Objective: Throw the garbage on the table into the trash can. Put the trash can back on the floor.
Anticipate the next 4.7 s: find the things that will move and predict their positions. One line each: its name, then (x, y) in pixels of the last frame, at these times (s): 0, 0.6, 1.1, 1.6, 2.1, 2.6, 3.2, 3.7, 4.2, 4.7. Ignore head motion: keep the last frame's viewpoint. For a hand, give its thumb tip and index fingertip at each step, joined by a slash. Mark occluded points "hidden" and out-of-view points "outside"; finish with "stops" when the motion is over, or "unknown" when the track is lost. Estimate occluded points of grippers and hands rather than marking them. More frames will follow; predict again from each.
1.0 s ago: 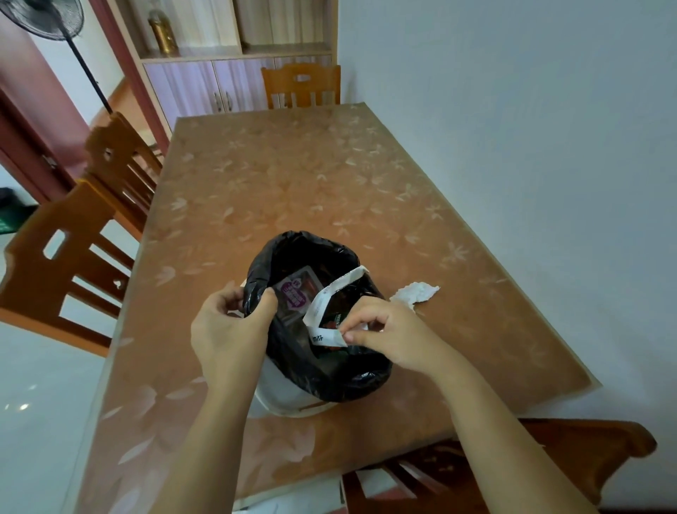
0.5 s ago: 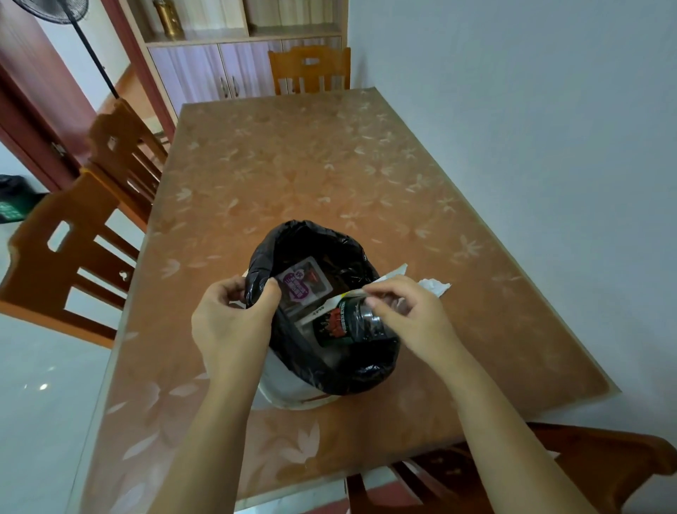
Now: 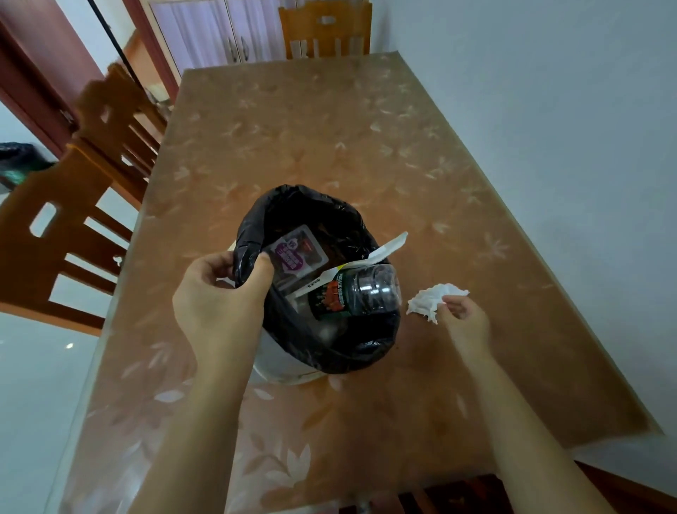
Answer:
white trash can with black liner: (315, 283) (320, 266) (318, 300) (275, 360) (199, 347) (92, 333) outside outside outside outside
crumpled white tissue: (434, 301) (432, 305) (440, 327) (379, 268) (237, 286) stops
left hand: (258, 250)/(242, 253) (261, 241)/(254, 247) (249, 271)/(238, 273) (193, 315)/(191, 316) (88, 315)/(93, 312) outside outside outside outside outside
right hand: (441, 306)/(442, 299) (428, 316)/(428, 310) (445, 337)/(445, 336) (346, 328)/(342, 323) (321, 327)/(327, 302) (270, 370)/(287, 344) outside outside outside outside

